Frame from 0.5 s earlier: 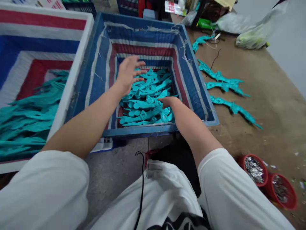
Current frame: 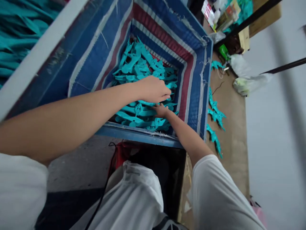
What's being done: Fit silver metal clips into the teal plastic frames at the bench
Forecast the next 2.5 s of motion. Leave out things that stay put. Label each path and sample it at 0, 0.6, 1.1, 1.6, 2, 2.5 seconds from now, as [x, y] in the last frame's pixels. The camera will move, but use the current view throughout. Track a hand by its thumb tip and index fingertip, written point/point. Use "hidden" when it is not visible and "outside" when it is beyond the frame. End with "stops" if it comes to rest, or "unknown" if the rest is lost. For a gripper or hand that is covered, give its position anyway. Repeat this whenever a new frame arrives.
teal plastic frame half: [139, 111] [158, 89] [185, 45] [165, 33] outside hidden
teal plastic frame half: [139, 109] [158, 86] [185, 46] [226, 56] [218, 99] [218, 99]
left hand: [166, 96]/[162, 99] [170, 132]/[157, 123] [184, 85]/[173, 75] [175, 87]/[173, 68] [171, 19]/[171, 38] [175, 64]/[175, 76]
right hand: [155, 117]/[151, 109] [172, 92]/[174, 98] [170, 79]/[169, 62] [214, 76]/[209, 65] [181, 84]/[188, 78] [149, 122]/[153, 118]

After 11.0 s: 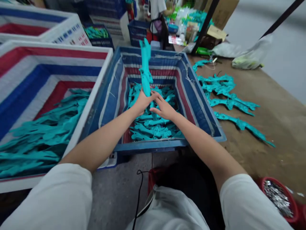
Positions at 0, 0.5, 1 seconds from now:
teal plastic frame half: [145, 72] [146, 71] [139, 69]
teal plastic frame half: [147, 72] [149, 71] [175, 60]
left hand: [163, 88]/[156, 84] [161, 84]/[151, 84] [152, 86]/[141, 78]
right hand: [146, 108]/[147, 91] [150, 105]/[151, 93] [190, 82]/[184, 82]

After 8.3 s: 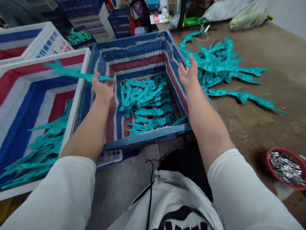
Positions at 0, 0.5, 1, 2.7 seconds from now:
teal plastic frame: hidden [151, 96] [142, 61] hidden
left hand: [100, 64]/[107, 65] [156, 98]/[152, 96] [146, 65]/[143, 71] [119, 72]/[120, 72]
right hand: [191, 51]/[186, 52] [159, 76]/[158, 70] [143, 99]/[142, 76] [150, 74]/[153, 81]

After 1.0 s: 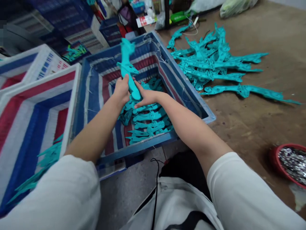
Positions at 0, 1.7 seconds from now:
left hand: [133, 72]/[131, 79] [109, 83]/[109, 83]
right hand: [135, 107]/[131, 84] [139, 81]/[143, 88]

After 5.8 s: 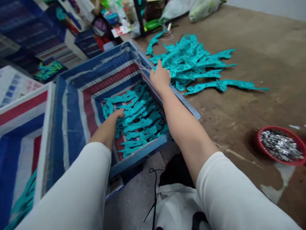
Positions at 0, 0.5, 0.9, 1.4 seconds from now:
teal plastic frame: [131, 110] [128, 97] [108, 74] [107, 94]
left hand: [137, 107]/[134, 104] [132, 102]/[128, 105] [111, 109]/[109, 105] [98, 102]/[76, 94]
right hand: [151, 69]/[161, 60] [141, 61]/[140, 57] [127, 76]/[131, 51] [129, 94]/[136, 89]

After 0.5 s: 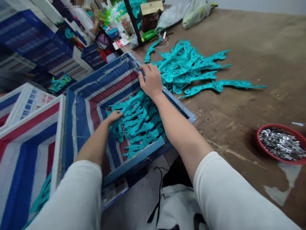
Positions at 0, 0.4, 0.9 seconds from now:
teal plastic frame: [129, 105] [110, 87] [109, 104]
left hand: [133, 109]/[130, 112] [114, 117]/[112, 114] [102, 112]/[83, 107]
right hand: [138, 73]/[137, 69] [126, 87]/[129, 65] [129, 103]/[135, 97]

